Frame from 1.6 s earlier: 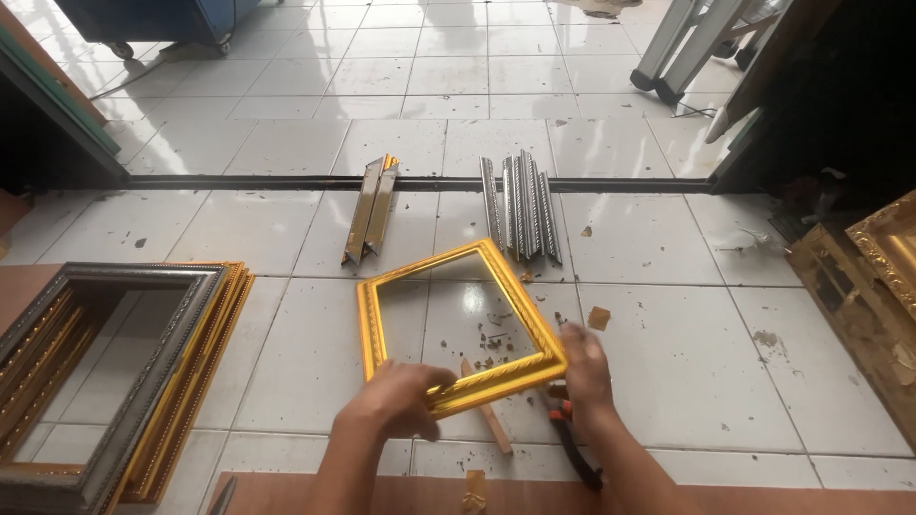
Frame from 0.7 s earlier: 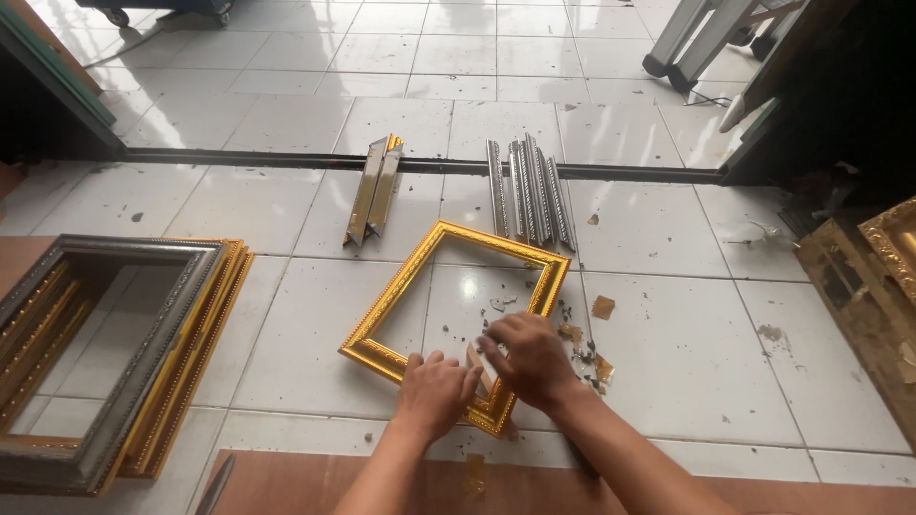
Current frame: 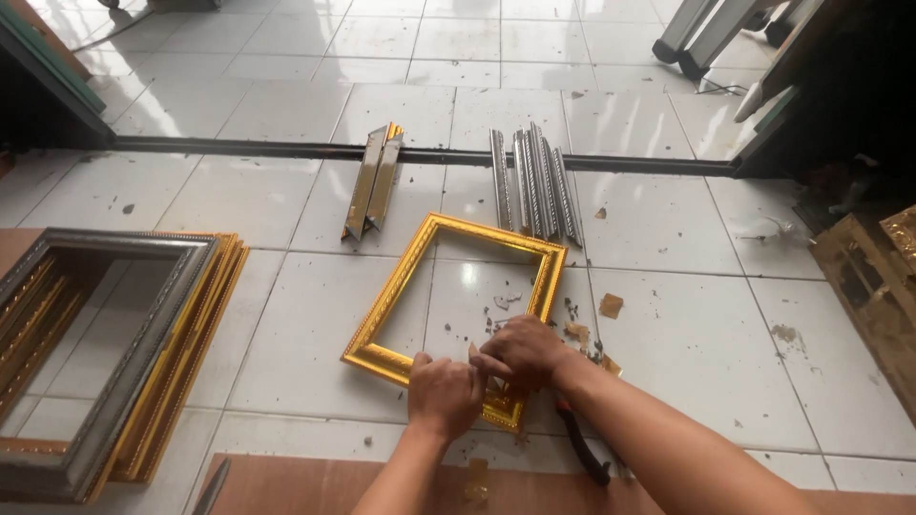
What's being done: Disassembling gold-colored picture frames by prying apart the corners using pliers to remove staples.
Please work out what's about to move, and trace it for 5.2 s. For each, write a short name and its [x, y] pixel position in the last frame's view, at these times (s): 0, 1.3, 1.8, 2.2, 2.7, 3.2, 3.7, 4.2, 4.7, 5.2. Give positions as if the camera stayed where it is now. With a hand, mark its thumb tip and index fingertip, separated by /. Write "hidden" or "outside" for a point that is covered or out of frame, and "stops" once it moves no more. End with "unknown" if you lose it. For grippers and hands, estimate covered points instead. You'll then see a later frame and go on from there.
small gold picture frame: [457, 318] [496, 349] [484, 357] [461, 351] [405, 357] [442, 349] [441, 316] [432, 321] [419, 312] [419, 321]
small wooden block: [495, 403] [495, 403] [495, 403] [495, 403] [495, 403] [495, 403] [495, 403] [495, 403] [497, 437] [486, 401]
left hand: [489, 358]/[470, 400] [485, 378]/[454, 406] [493, 413]/[486, 411] [488, 367]/[479, 380] [502, 410]/[483, 408] [415, 440]/[409, 427] [376, 393]/[398, 390] [489, 377]/[471, 397] [467, 345]/[449, 379] [476, 358]/[453, 398]
right hand: [471, 363]/[502, 374] [578, 329]/[560, 330] [584, 336]/[523, 347] [569, 346]/[557, 335] [478, 416]/[462, 416] [561, 345]/[556, 334] [520, 378]/[520, 367] [509, 381]/[519, 373] [489, 462]/[508, 411] [498, 434]/[510, 425]

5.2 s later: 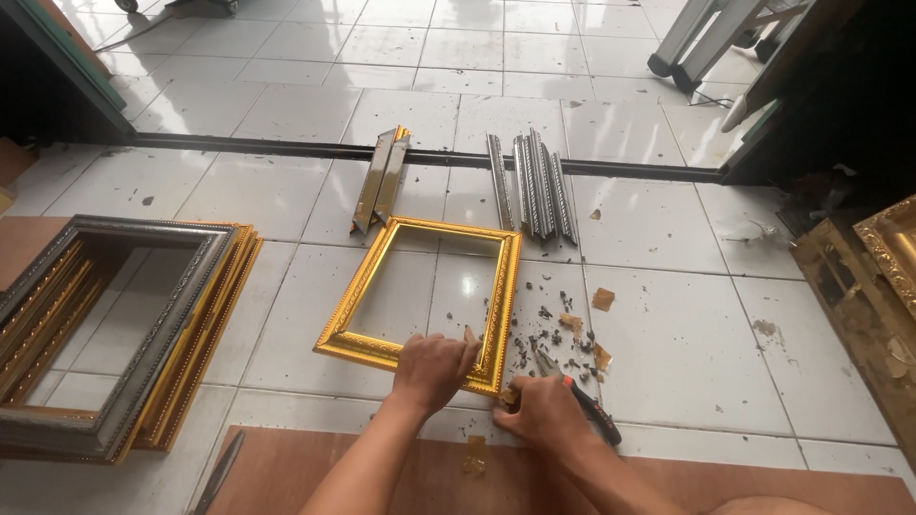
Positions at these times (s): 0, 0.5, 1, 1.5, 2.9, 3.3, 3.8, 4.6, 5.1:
small gold picture frame: [425, 305] [431, 307] [435, 306] [438, 299] [471, 316] [463, 313] [471, 309] hidden hidden
long gold frame strip: hidden hidden hidden hidden hidden hidden hidden [541, 306] [517, 302]
gold frame strip: hidden hidden hidden hidden hidden hidden hidden [375, 351] [387, 365]
left hand: [477, 340]/[454, 376] [485, 356]/[464, 386] [471, 354]/[454, 383] [475, 352]/[456, 384] [498, 369]/[470, 408] [498, 363]/[471, 405] [457, 331]/[470, 364] [388, 307]/[351, 297] [440, 261]/[441, 257]
right hand: [495, 411]/[507, 404] [514, 404]/[521, 422] [466, 341]/[484, 348] [479, 335]/[483, 350] [562, 300]/[537, 337] [552, 298]/[532, 333] [563, 314]/[553, 333] [568, 355]/[567, 333] [556, 347]/[547, 351]

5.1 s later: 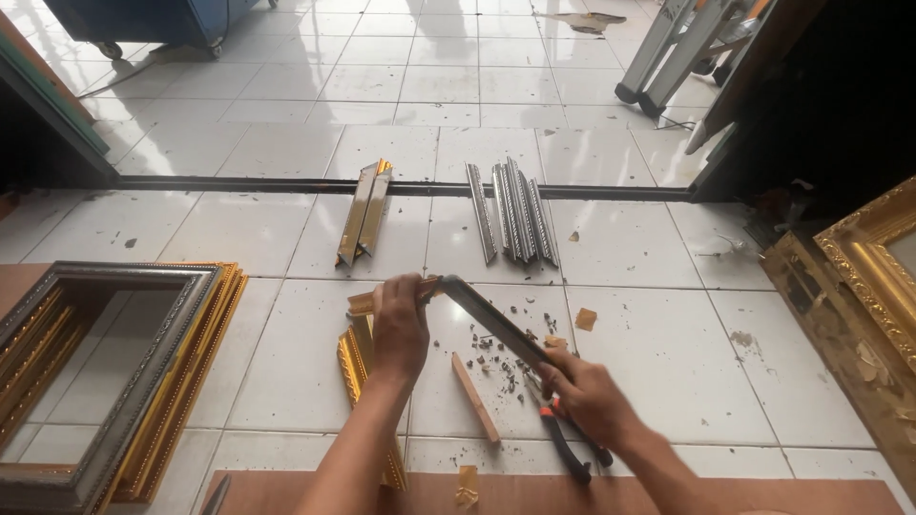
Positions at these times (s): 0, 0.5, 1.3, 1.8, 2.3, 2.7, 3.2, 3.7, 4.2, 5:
pliers with black and orange handles: [563, 426] [563, 426] [570, 437] [580, 390] [555, 354] [588, 341] [570, 358] [569, 359] [565, 371] [557, 368]
long gold frame strip: [501, 326] [513, 336] [464, 352] [446, 382] [455, 369] [424, 346] [426, 343] [426, 342] [436, 346] [423, 337]
short gold frame strip: [396, 295] [434, 323] [425, 334] stops
left hand: [423, 290]/[424, 285] [452, 339]/[463, 320] [459, 360]/[460, 387] [446, 338]/[461, 384] [455, 338]/[474, 380] [440, 363]/[453, 334] [440, 361]/[454, 332] [445, 359]/[460, 332] [450, 363]/[456, 339] [416, 335]/[400, 319]
right hand: [541, 369]/[532, 373] [523, 340]/[498, 340] [545, 414]/[551, 415] [585, 389]/[562, 398] [533, 380]/[579, 386] [581, 378]/[567, 359] [569, 393]/[561, 393] [565, 394]/[571, 397] [546, 409]/[540, 393] [555, 405]/[545, 383]

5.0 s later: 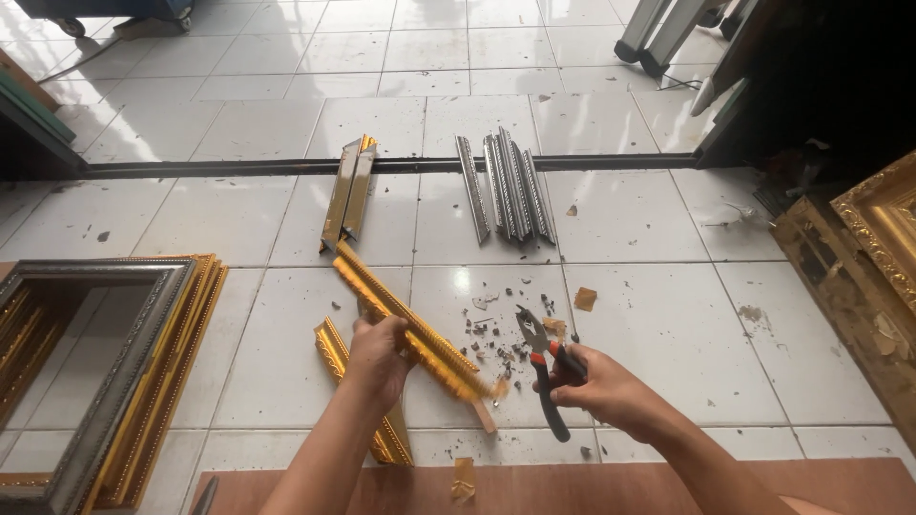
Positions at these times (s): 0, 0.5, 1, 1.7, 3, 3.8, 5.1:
pliers with black and orange handles: [548, 365] [543, 376] [544, 366] [536, 420] stops
long gold frame strip: [411, 326] [373, 332] [391, 336] [417, 322] [441, 320] [475, 268] [374, 192]
left hand: [402, 324]/[386, 307] [386, 323]/[365, 329] [400, 324]/[392, 330] [418, 318]/[392, 311] [439, 320]/[416, 308] [348, 299]/[380, 325] [292, 322]/[318, 305]
right hand: [551, 394]/[540, 369] [550, 397]/[556, 392] [538, 371]/[526, 358] [534, 342]/[527, 327] [515, 365]/[502, 373] [475, 327]/[475, 334] [378, 287]/[401, 288]

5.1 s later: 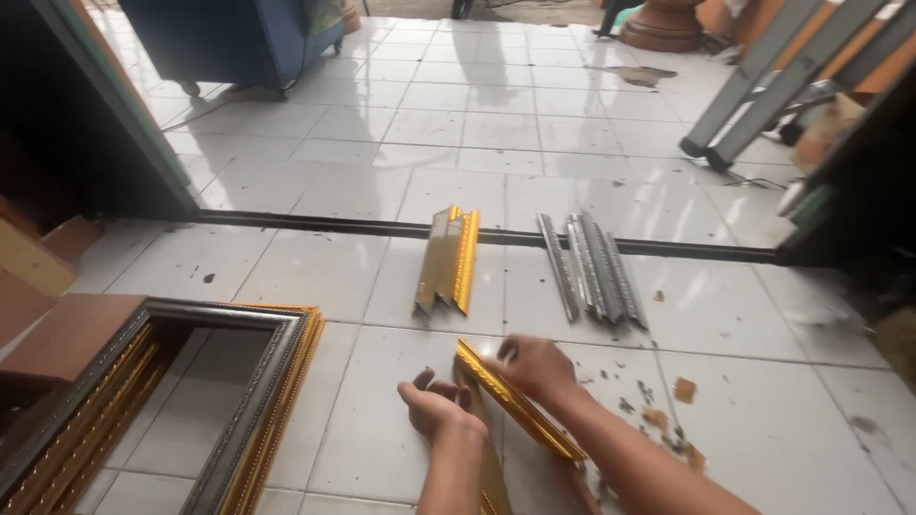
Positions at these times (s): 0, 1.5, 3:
short gold frame strip: [518, 401] [609, 457] [514, 437]
left hand: [407, 389]/[432, 374] [623, 448]/[597, 425] [538, 412]/[521, 413]
right hand: [482, 360]/[500, 362] [658, 473]/[620, 508] [658, 462]/[659, 476]

